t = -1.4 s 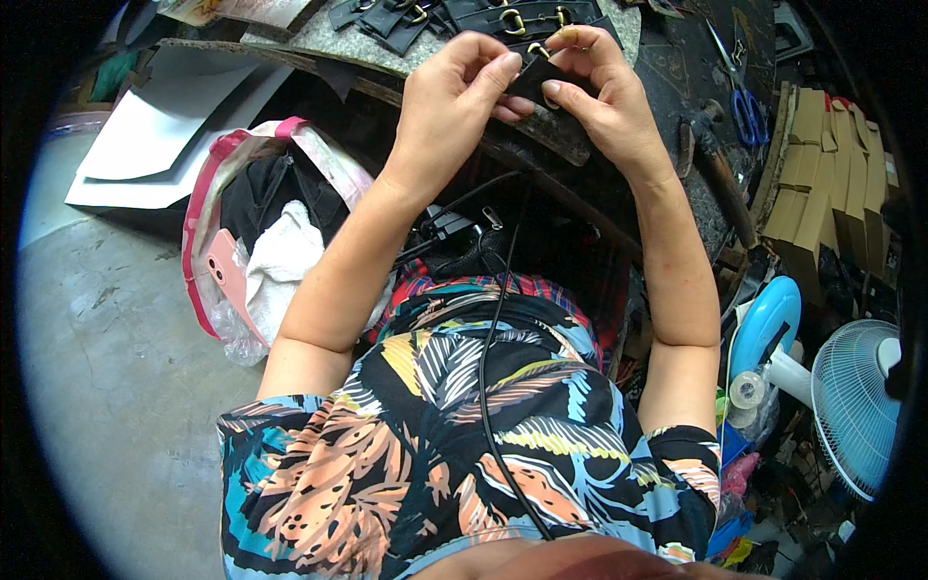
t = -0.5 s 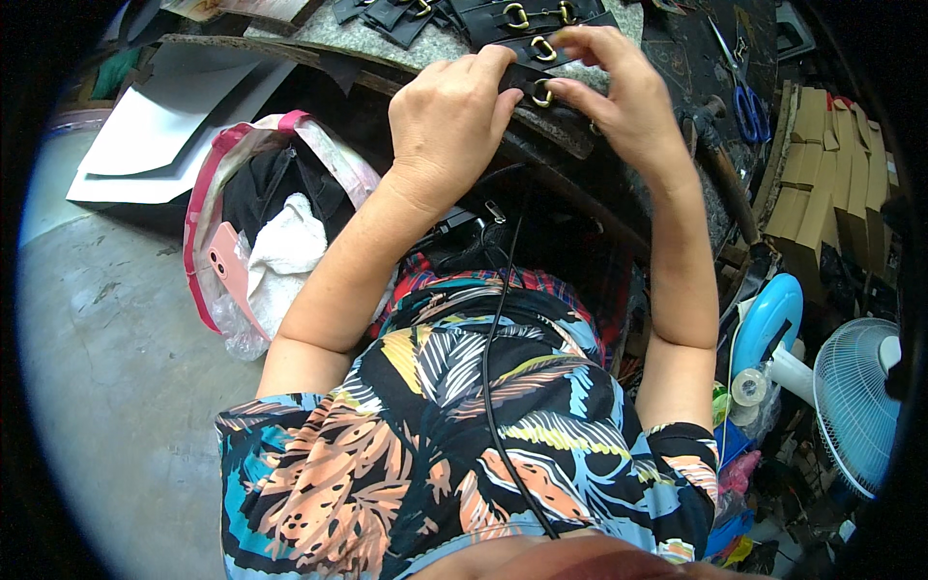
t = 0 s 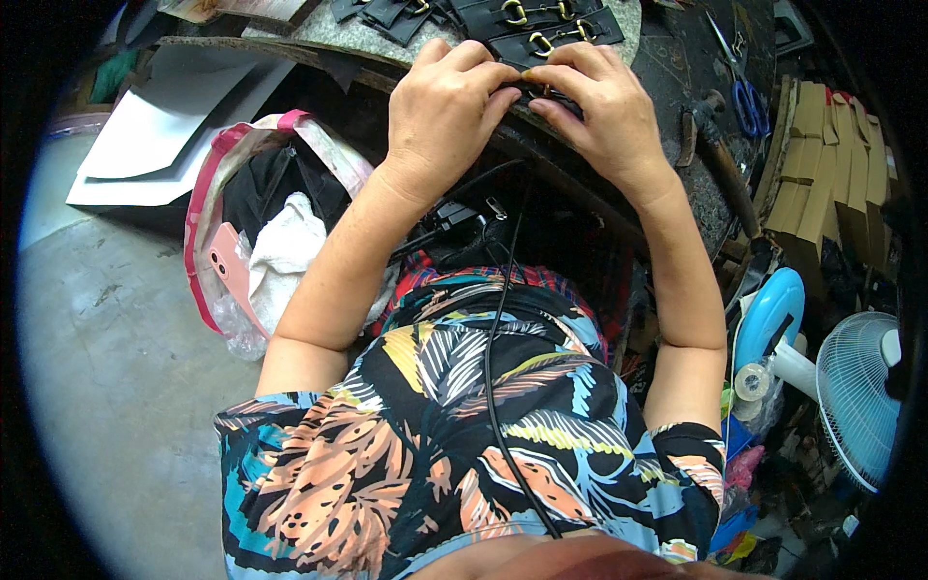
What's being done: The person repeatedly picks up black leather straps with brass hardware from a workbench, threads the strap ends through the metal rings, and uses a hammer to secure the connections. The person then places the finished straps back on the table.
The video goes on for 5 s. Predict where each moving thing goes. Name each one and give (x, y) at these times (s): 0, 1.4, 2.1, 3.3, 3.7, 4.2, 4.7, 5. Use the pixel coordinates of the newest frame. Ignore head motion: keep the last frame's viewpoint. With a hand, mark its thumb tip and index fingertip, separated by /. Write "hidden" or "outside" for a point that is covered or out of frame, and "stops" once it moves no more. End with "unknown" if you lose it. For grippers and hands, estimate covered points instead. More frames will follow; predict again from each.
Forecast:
black leather strap with brass horsebit: (545, 96) (567, 76) (571, 83) (567, 84) (591, 73) (580, 38) stops
hammer with wooden handle: (721, 162) (720, 154) (717, 124) (568, 137) (712, 160) (735, 195) stops
left hand: (510, 92)/(510, 77) (551, 111)/(577, 82) (551, 99)/(572, 82) (439, 39)/(453, 24) (581, 121)/(617, 92) (575, 58)/(600, 39) (582, 66)/(601, 40) (563, 23)/outside
right hand: (539, 101)/(534, 71) (713, 167)/(731, 147) (699, 143)/(713, 112) (568, 158)/(568, 108) (699, 177)/(717, 152) (752, 58)/(748, 60) (738, 26)/(745, 26) (728, 14)/(723, 0)

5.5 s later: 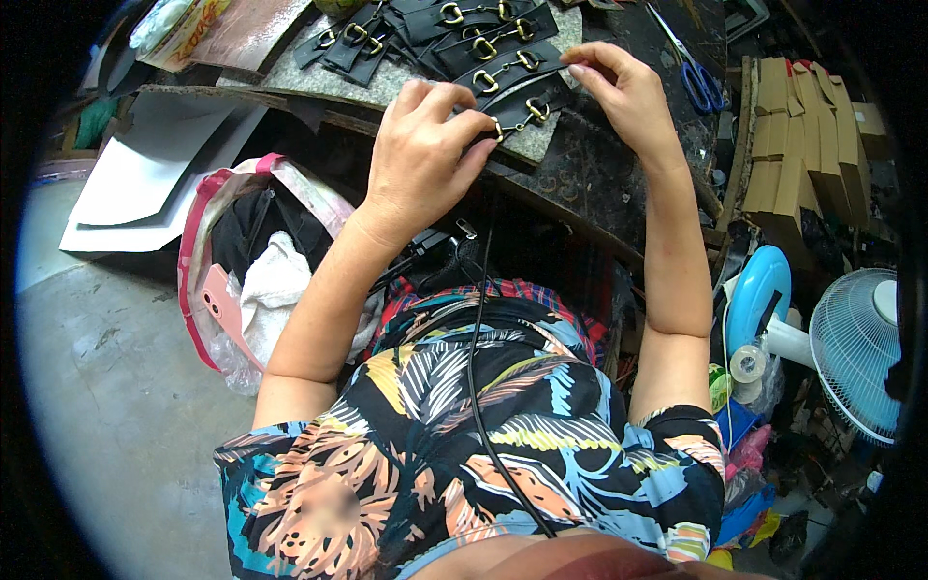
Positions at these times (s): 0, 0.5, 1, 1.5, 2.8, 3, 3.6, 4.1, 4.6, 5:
black leather strap with brass horsebit: (518, 122) (533, 101) (533, 100) (534, 106) (508, 125) (501, 131) (510, 122) (513, 122) (521, 120) (536, 103)
thin black leather strip: (525, 81) (573, 75) (559, 86) hidden hidden hidden hidden hidden hidden hidden
left hand: (486, 141)/(485, 122) (539, 113)/(524, 85) (540, 110)/(531, 91) (534, 98)/(519, 97) (501, 95)/(515, 80) (506, 95)/(523, 86) (528, 89)/(531, 89) (534, 96)/(535, 101) (539, 95)/(542, 75) (530, 105)/(529, 81)
right hand: (573, 66)/(565, 54) (586, 77)/(570, 58) (565, 94)/(557, 66) (546, 101)/(540, 91) (567, 74)/(544, 78) (559, 78)/(539, 81) (551, 94)/(531, 94) (558, 82)/(538, 83) (572, 83)/(540, 87) (579, 69)/(575, 62)

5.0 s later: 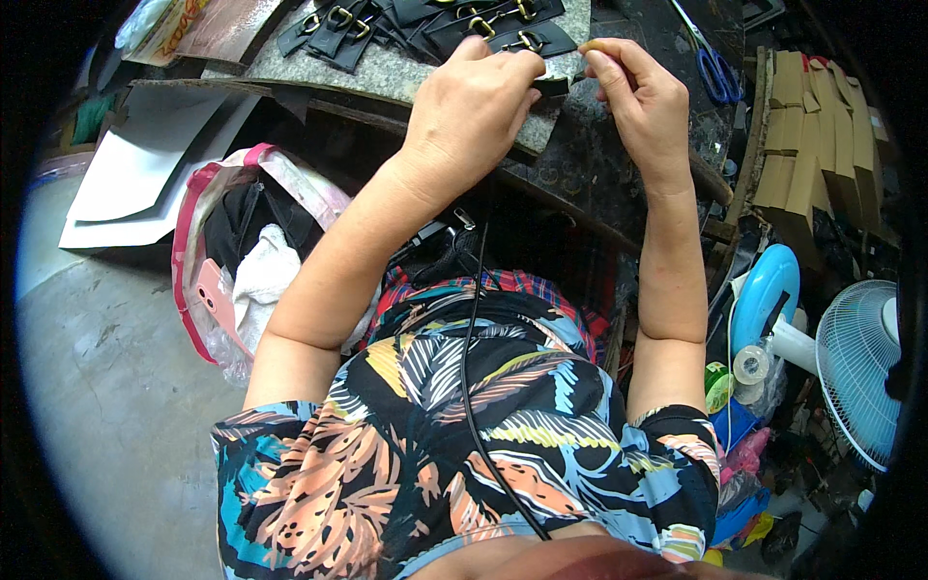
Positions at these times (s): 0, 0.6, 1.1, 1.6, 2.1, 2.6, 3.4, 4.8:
black leather strap with brass horsebit: (539, 87) (527, 95) (530, 97) (524, 107) (525, 96) (531, 97) (516, 96) (485, 89)
left hand: (532, 90)/(532, 63) (524, 106)/(523, 89) (519, 107)/(531, 83) (535, 76)/(538, 64) (533, 87)/(536, 58) (533, 102)/(523, 74) (514, 90)/(521, 68) (450, 82)/(437, 49)
right hand: (587, 51)/(583, 44) (568, 79)/(554, 69) (571, 82)/(558, 73) (561, 92)/(562, 80) (560, 80)/(559, 73) (551, 85)/(560, 73) (553, 92)/(542, 75) (487, 76)/(479, 60)

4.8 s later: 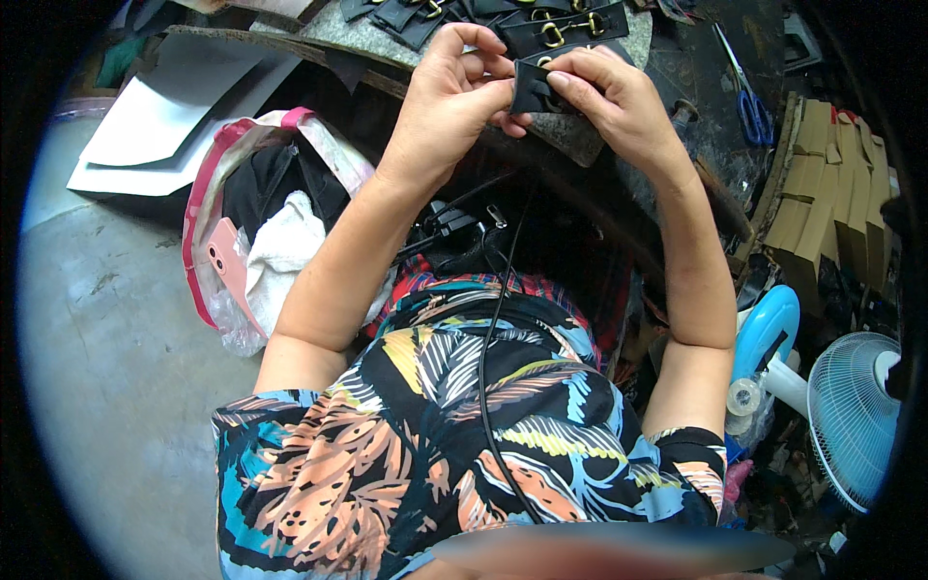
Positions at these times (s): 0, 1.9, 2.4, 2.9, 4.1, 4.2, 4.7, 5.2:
black leather strap with brass horsebit: (545, 93) (574, 141) (568, 123) (566, 126) (558, 109) (559, 110) (569, 110) (566, 106)
left hand: (515, 79)/(506, 45) (542, 79)/(542, 54) (541, 88)/(538, 90) (527, 93)/(525, 78) (529, 122)/(526, 96) (529, 122)/(526, 93) (524, 68)/(528, 52) (536, 132)/(531, 101)
right hand: (549, 81)/(541, 64) (565, 96)/(543, 72) (551, 105)/(552, 95) (548, 113)/(539, 96) (558, 113)/(553, 87) (558, 111)/(551, 85) (559, 117)/(562, 94) (556, 113)/(558, 89)

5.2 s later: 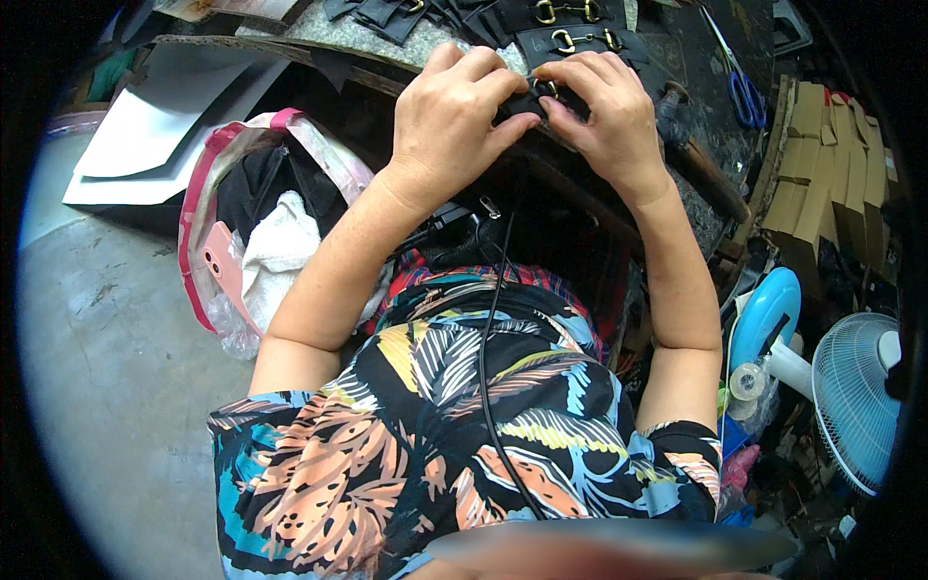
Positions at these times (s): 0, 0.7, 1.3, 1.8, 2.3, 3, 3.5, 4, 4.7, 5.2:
black leather strap with brass horsebit: (554, 93) (543, 101) (558, 91) (530, 84) (565, 87) (553, 92) (540, 95) (557, 88) (544, 86) (526, 89)
left hand: (524, 120)/(518, 90) (520, 118)/(495, 86) (524, 119)/(523, 90) (470, 114)/(475, 81) (548, 103)/(559, 85) (564, 108)/(557, 80) (576, 90)/(572, 74) (570, 101)/(565, 76) (553, 89)/(564, 61) (472, 103)/(473, 77)
right hand: (544, 100)/(544, 76) (542, 99)/(535, 84) (552, 95)/(549, 58) (660, 66)/(656, 48) (611, 81)/(610, 69) (590, 91)/(588, 81) (591, 80)/(598, 74) (594, 78)/(596, 74) (596, 80)/(604, 63) (593, 104)/(586, 91)

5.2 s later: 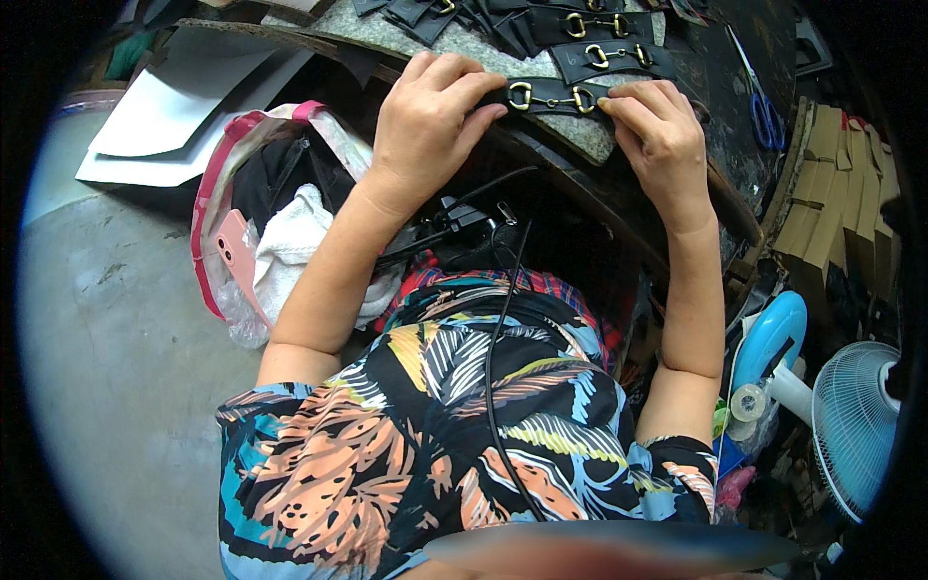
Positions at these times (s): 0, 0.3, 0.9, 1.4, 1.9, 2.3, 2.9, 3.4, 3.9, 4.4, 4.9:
black leather strap with brass horsebit: (551, 99) (551, 99) (579, 98) (577, 99) (589, 97) (582, 96) (582, 96) (601, 110) (626, 75) (577, 102) (558, 98)
hammer with wooden handle: (726, 200) (726, 200) (745, 175) (689, 146) (675, 126) (591, 111) (676, 144) (749, 236) (743, 223) stops
left hand: (496, 109)/(499, 83) (499, 105)/(501, 89) (569, 111)/(575, 98) (565, 118)/(577, 87) (545, 111)/(543, 92) (472, 66)/(462, 58) (523, 73)/(520, 47) (549, 104)/(540, 82) (579, 63)/(589, 61) (519, 85)/(510, 71) (528, 102)/(531, 71)
right hand: (615, 117)/(610, 105) (618, 118)/(613, 104) (729, 187)/(735, 161) (672, 156)/(683, 133) (670, 140)/(679, 103) (591, 114)/(601, 77) (664, 158)/(673, 133) (677, 142)/(689, 117) (632, 92)/(618, 73) (633, 105)/(633, 81) (551, 106)/(554, 72)

